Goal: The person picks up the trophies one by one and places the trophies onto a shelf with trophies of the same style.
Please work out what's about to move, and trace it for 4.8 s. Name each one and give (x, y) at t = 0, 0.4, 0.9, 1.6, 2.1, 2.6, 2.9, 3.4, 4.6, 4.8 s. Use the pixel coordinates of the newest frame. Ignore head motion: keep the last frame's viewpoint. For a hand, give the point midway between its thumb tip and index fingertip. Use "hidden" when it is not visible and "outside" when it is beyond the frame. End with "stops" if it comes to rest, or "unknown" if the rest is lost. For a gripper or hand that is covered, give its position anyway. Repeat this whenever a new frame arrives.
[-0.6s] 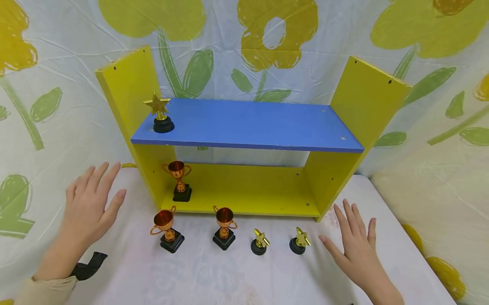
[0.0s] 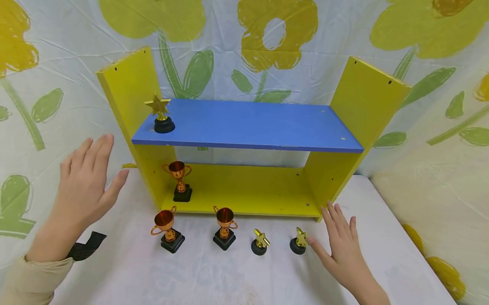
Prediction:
left hand: (126, 155) (127, 141) (115, 116) (110, 70) (115, 68) (116, 69) (119, 71) (121, 65) stops
right hand: (322, 224) (311, 225) (296, 230) (285, 232) (277, 233) (270, 236) stops

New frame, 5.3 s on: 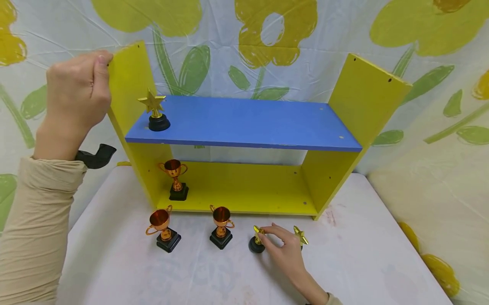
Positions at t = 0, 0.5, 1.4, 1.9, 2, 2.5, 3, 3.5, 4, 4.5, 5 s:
gold star trophy with round black base: (258, 240) (258, 239) (259, 237) (259, 235) (259, 235) (257, 233) (258, 233) (261, 229) (261, 227) (259, 225) (257, 221)
right hand: (268, 234) (268, 232) (269, 229) (268, 228) (268, 228) (267, 225) (267, 225) (272, 220) (273, 219) (270, 216) (268, 212)

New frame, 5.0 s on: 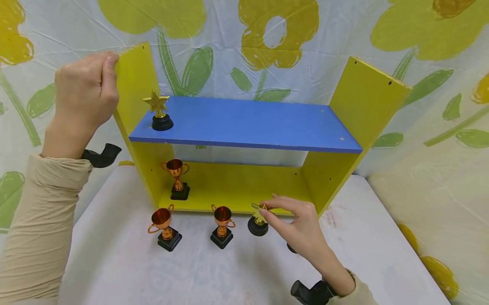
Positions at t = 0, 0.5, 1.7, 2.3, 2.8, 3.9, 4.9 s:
gold star trophy with round black base: (258, 220) (257, 218) (255, 208) (252, 204) (250, 199) (251, 183) (250, 169)
right hand: (269, 212) (268, 209) (264, 197) (261, 194) (259, 188) (260, 170) (258, 155)

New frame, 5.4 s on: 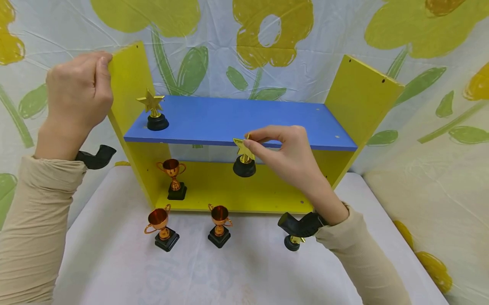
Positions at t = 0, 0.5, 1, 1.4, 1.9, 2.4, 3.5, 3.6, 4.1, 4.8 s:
gold star trophy with round black base: (245, 158) (244, 153) (242, 149) (242, 146) (243, 139) (242, 135) (249, 121) (250, 121) (249, 117) (247, 117)
right hand: (253, 143) (252, 137) (250, 132) (249, 128) (251, 122) (251, 115) (259, 102) (260, 101) (258, 98) (255, 101)

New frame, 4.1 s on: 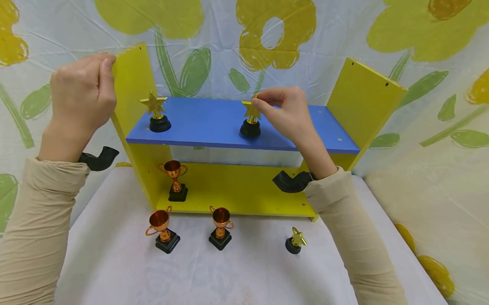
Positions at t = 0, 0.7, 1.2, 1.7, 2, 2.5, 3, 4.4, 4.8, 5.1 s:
right hand: (261, 101) (258, 103) (257, 103) (254, 102) (254, 102) (257, 100) (264, 95) (290, 116) (297, 125) (303, 132)

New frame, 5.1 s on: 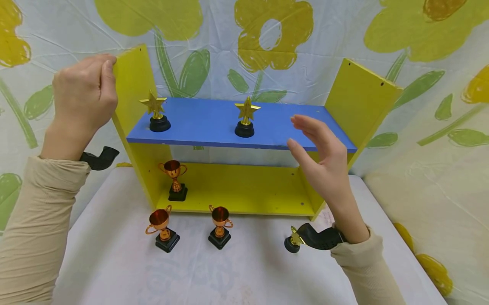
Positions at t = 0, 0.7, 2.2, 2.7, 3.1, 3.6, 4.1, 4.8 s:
right hand: (300, 131) (314, 151) (323, 189) (324, 194) (320, 202) (315, 214) (307, 226) (304, 236)

